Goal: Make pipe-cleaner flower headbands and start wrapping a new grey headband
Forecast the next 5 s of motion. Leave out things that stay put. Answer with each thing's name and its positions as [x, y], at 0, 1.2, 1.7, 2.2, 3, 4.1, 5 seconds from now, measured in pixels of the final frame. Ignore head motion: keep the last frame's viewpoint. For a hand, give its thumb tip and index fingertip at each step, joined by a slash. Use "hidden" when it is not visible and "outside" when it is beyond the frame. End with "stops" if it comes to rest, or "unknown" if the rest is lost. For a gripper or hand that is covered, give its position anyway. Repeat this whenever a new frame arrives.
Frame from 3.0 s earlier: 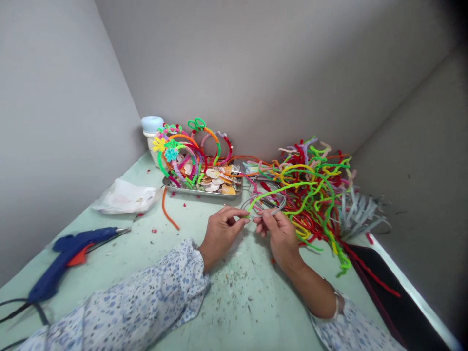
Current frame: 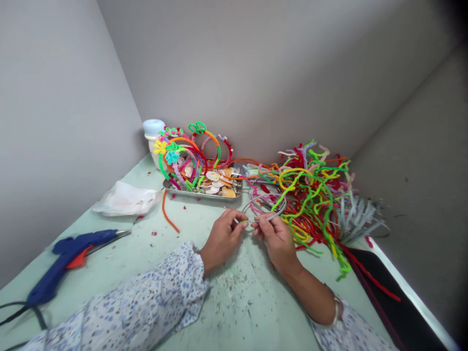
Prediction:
left hand: [245, 223]/[248, 223] [245, 222]/[249, 223] [244, 222]/[247, 227] [245, 221]/[248, 225] [246, 219]/[249, 223] [247, 219]/[249, 224] [243, 213]/[245, 217]
right hand: [262, 218]/[257, 221] [263, 216]/[257, 219] [262, 218]/[257, 220] [263, 217]/[257, 219] [266, 216]/[260, 218] [264, 216]/[259, 218] [254, 227]/[250, 219]

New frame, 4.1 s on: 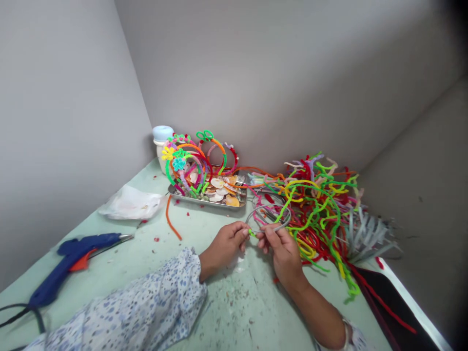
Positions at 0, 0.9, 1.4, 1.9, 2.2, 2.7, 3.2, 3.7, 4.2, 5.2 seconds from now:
grey headband: [276, 206] [270, 209] [270, 205] [271, 212] [270, 214] [274, 220] stops
lime green pipe cleaner: [288, 203] [284, 207] [284, 206] [282, 214] [279, 235] [286, 298] [289, 304] [291, 308] [293, 307] [296, 302]
left hand: [251, 230]/[252, 235] [247, 225]/[248, 228] [244, 220]/[244, 225] [245, 221]/[245, 226] [245, 221]/[244, 228] [248, 225]/[248, 230] [253, 232]/[251, 241] [255, 233]/[250, 245] [256, 241]/[253, 242] [253, 237]/[252, 235]
right hand: [268, 229]/[262, 230] [257, 239]/[254, 231] [252, 243]/[250, 237] [249, 248]/[246, 236] [249, 254]/[235, 245] [261, 236]/[258, 230] [265, 233]/[259, 232] [263, 234]/[257, 234] [265, 232]/[259, 232] [265, 230]/[260, 231]

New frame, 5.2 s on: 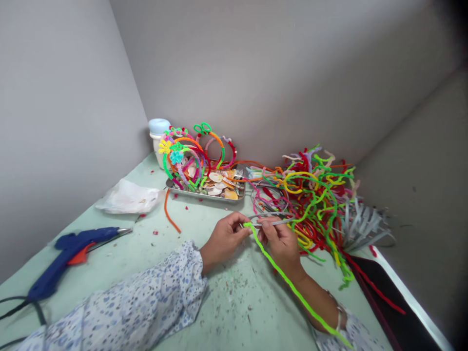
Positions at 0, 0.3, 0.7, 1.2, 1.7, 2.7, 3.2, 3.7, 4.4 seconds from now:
grey headband: [275, 215] [275, 215] [275, 215] [275, 211] [275, 208] [275, 208] [274, 208] [275, 207] [276, 203]
lime green pipe cleaner: [294, 290] [295, 281] [304, 205] [280, 184] [284, 187] [269, 180] [257, 186] stops

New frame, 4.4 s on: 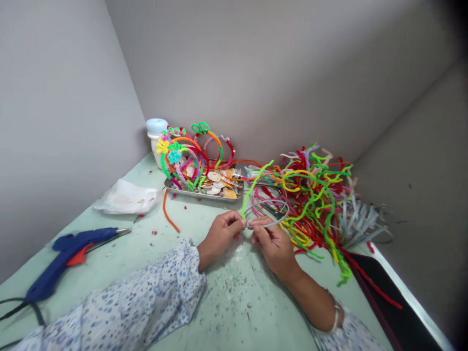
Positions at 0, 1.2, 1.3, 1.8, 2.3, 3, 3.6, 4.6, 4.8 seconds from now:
lime green pipe cleaner: [254, 184] [268, 182] stops
left hand: [248, 221]/[243, 229] [252, 226]/[248, 223] stops
right hand: [256, 226]/[250, 225] [262, 222]/[256, 223] [262, 222]/[256, 223] [266, 220]/[257, 222] stops

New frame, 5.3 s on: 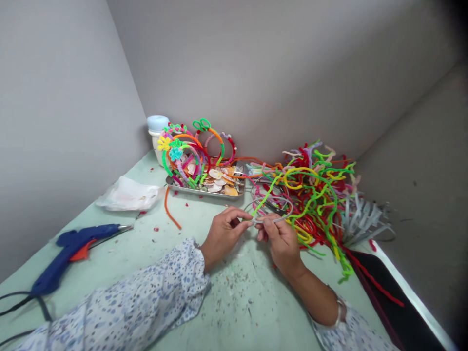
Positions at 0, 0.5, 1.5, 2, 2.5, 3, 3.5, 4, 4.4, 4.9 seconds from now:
lime green pipe cleaner: [270, 190] [272, 197] [274, 200] [277, 201] [278, 203] stops

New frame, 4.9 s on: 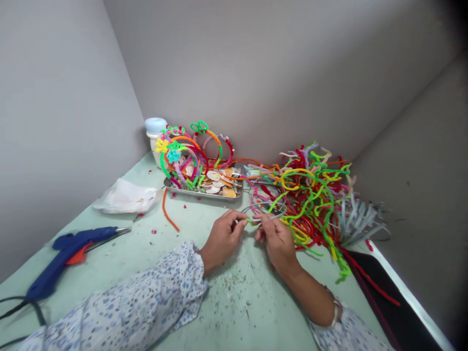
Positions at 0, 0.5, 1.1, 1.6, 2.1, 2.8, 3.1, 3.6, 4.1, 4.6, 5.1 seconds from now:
grey headband: [271, 202] [271, 202] [269, 198] [267, 199] [265, 201] [265, 202] [265, 201] [265, 198] stops
lime green pipe cleaner: [273, 207] [272, 208] [269, 208] [267, 210] [266, 211] [264, 211] [264, 211] [264, 212] stops
right hand: [265, 218]/[255, 219] [268, 217]/[256, 220] [266, 217]/[257, 219] [268, 215]/[259, 220] [268, 215]/[262, 222] [269, 215]/[264, 223] [268, 215]/[264, 224] [267, 216]/[263, 225] [269, 216]/[262, 221] [275, 213]/[266, 217] [274, 213]/[266, 218]

